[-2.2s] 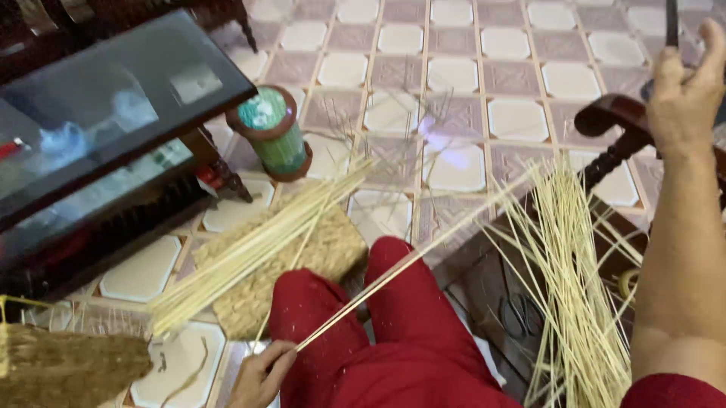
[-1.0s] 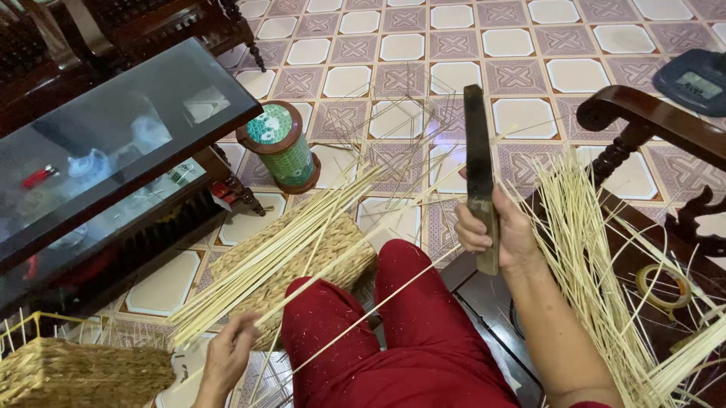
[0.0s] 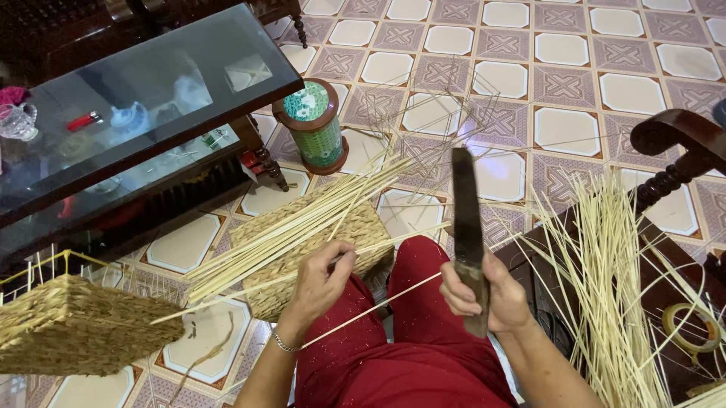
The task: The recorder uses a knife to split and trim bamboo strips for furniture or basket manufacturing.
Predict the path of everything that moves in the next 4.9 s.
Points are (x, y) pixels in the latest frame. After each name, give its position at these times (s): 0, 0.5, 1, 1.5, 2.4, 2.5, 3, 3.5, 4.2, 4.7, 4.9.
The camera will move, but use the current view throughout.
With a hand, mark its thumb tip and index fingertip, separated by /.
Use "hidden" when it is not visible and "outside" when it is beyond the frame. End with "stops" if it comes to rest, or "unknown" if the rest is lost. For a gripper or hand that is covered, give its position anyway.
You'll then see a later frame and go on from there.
long dark knife: (468, 240) (426, 266) (433, 271) (430, 285) (431, 290) (428, 290) (462, 279) (421, 286) (417, 286) (436, 272) (412, 277)
thin pale bamboo strip: (318, 266) (358, 265) (332, 272) (328, 266) (327, 267) (327, 265) (361, 271) (381, 277) (447, 277) (483, 258) (488, 260)
left hand: (349, 256)/(355, 259) (389, 261)/(394, 253) (398, 269)/(402, 260) (398, 280)/(405, 269) (400, 283)/(408, 275) (403, 287)/(410, 277) (375, 275)/(381, 268) (397, 284)/(401, 276) (399, 283)/(402, 280) (368, 268)/(375, 265) (392, 269)/(395, 265)
right hand: (489, 254)/(452, 250) (448, 275)/(408, 256) (457, 280)/(407, 261) (463, 294)/(413, 286) (460, 298)/(413, 277) (456, 301)/(417, 283) (493, 297)/(454, 267) (446, 292)/(403, 286) (438, 292)/(399, 275) (451, 278)/(411, 252) (427, 279)/(394, 260)

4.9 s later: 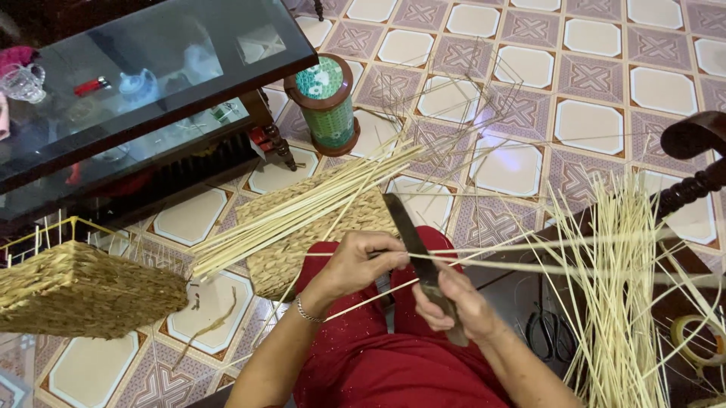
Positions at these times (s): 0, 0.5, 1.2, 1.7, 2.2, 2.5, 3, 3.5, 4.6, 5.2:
long dark knife: (424, 270) (469, 134) (515, 139) (637, 158) (503, 217) outside (625, 357) (606, 274) (488, 274) (479, 299)
thin pale bamboo strip: (505, 257) (396, 185) (438, 194) (392, 200) (483, 233) outside hidden hidden hidden hidden
thin pale bamboo strip: (391, 290) (391, 290) (391, 290) (391, 290) (391, 290) (460, 281) (432, 283) (439, 284) (399, 280) (398, 267)
left hand: (404, 260)/(407, 256) (435, 277)/(439, 258) (361, 256)/(366, 255) (355, 263)/(359, 264) (434, 281)/(438, 278) (411, 297)/(409, 275) (394, 292)/(396, 291) (369, 289)/(371, 287) (444, 278)/(442, 276) (448, 287)/(450, 283)
right hand: (440, 273)/(406, 251) (479, 160)/(474, 132) (513, 160)/(537, 123) (595, 169)/(613, 159) (482, 231)/(479, 232) (706, 212)/(710, 206) (637, 374)/(631, 376) (580, 274)/(567, 266) (514, 276)/(465, 252) (506, 303)/(454, 283)

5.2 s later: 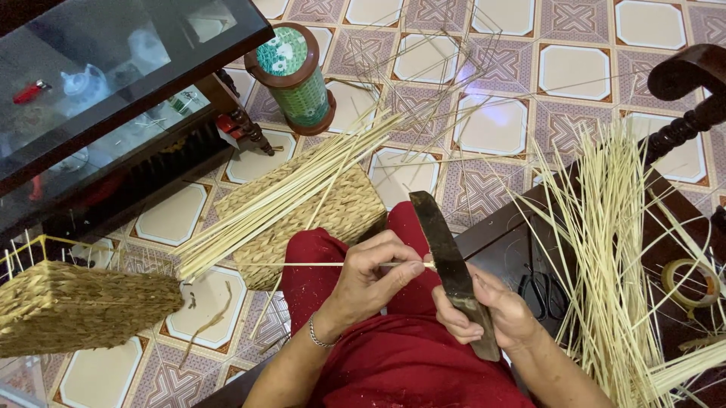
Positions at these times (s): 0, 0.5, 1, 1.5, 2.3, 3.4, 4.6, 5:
long dark knife: (453, 275) (451, 279) (444, 279) (466, 264) (435, 276) (430, 274) (482, 158) (564, 119)
thin pale bamboo strip: (335, 264) (335, 264) (335, 270) (343, 261) (361, 273) (440, 262) (397, 237) (402, 239)
left hand: (418, 267)/(420, 262) (419, 274)/(423, 268) (421, 276)/(420, 273) (398, 261)/(398, 259) (410, 265)/(406, 265) (393, 261)/(390, 264) (364, 279)/(372, 268) (323, 302)/(331, 291)
right hand: (480, 278)/(427, 261) (476, 284)/(429, 268) (470, 284)/(430, 266) (489, 278)/(428, 245) (454, 276)/(417, 260) (448, 276)/(405, 256) (486, 170)/(507, 129) (571, 129)/(609, 85)

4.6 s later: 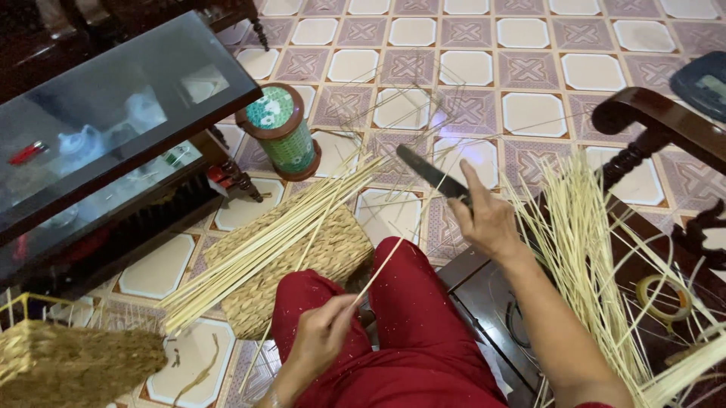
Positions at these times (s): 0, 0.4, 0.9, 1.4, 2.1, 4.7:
long dark knife: (450, 188) (519, 150) (553, 188) (492, 216) (611, 381) (471, 304)
thin pale bamboo strip: (380, 266) (386, 269) (343, 273) (463, 273) hidden hidden
left hand: (352, 309)/(359, 298) (313, 338)/(320, 327) (326, 314)/(333, 305) (447, 296)/(450, 273) (360, 304)/(361, 283) (191, 306)/(187, 295)
right hand: (455, 198)/(469, 161) (524, 158)/(549, 120) (541, 192)/(549, 178) (479, 231)/(481, 218) outside/(626, 388) (495, 275)/(500, 264)

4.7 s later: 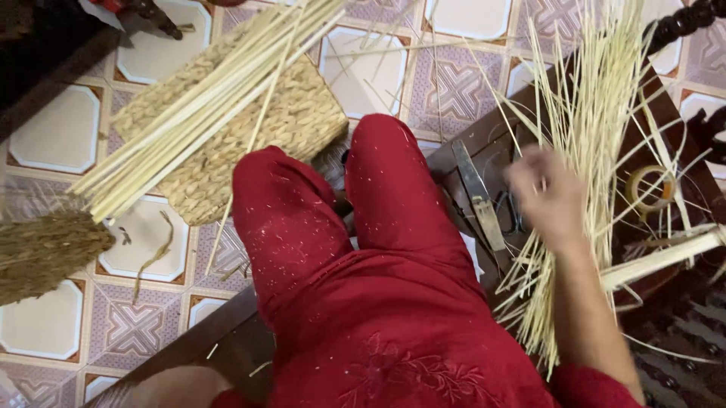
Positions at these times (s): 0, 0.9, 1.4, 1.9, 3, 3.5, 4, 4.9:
long dark knife: (478, 195) (488, 184) (519, 145) (473, 154) (468, 303) (464, 309) (472, 304) (508, 292)
wider pale bamboo strip: (260, 119) (255, 129) (316, 192) (306, 240) (316, 299) (338, 319) (356, 299) (393, 295)
left hand: (56, 259)/(45, 236) (241, 142)/(246, 147) (239, 199)/(241, 200) (365, 228)/(366, 190) (415, 303)/(431, 296) (438, 328)/(457, 324) (435, 312)/(443, 285) (419, 294)/(427, 282)
right hand: (516, 163)/(527, 150) (492, 211)/(505, 191) (514, 164)/(506, 144) (435, 194)/(449, 171) (534, 342)/(440, 311) (518, 343)/(452, 304) (515, 332)/(464, 304) (545, 318)/(471, 262)

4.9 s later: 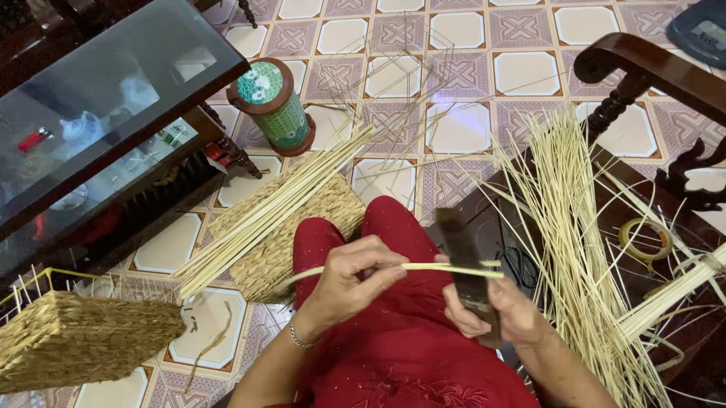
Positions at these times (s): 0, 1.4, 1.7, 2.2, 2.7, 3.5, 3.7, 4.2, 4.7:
long dark knife: (468, 278) (457, 282) (457, 283) (463, 274) (449, 217) (389, 184) (400, 156) (495, 23) (537, 66)
wider pale bamboo strip: (380, 266) (436, 271) (465, 281) (493, 272) (514, 234) (398, 155) (397, 148) (409, 149) (374, 203)
left hand: (401, 274)/(404, 264) (406, 269)/(407, 262) (421, 278)/(424, 253) (406, 258)/(407, 253) (404, 209)/(403, 180) (372, 211)/(379, 203) (369, 218)/(372, 197) (333, 284)/(340, 265) (342, 265)/(348, 250)
right hand: (488, 282)/(438, 257) (472, 289)/(430, 263) (473, 287)/(436, 276) (479, 273)/(437, 247) (466, 234)/(449, 251) (402, 195)/(384, 166) (403, 179)/(399, 145) (497, 47)/outside (509, 80)/(517, 98)

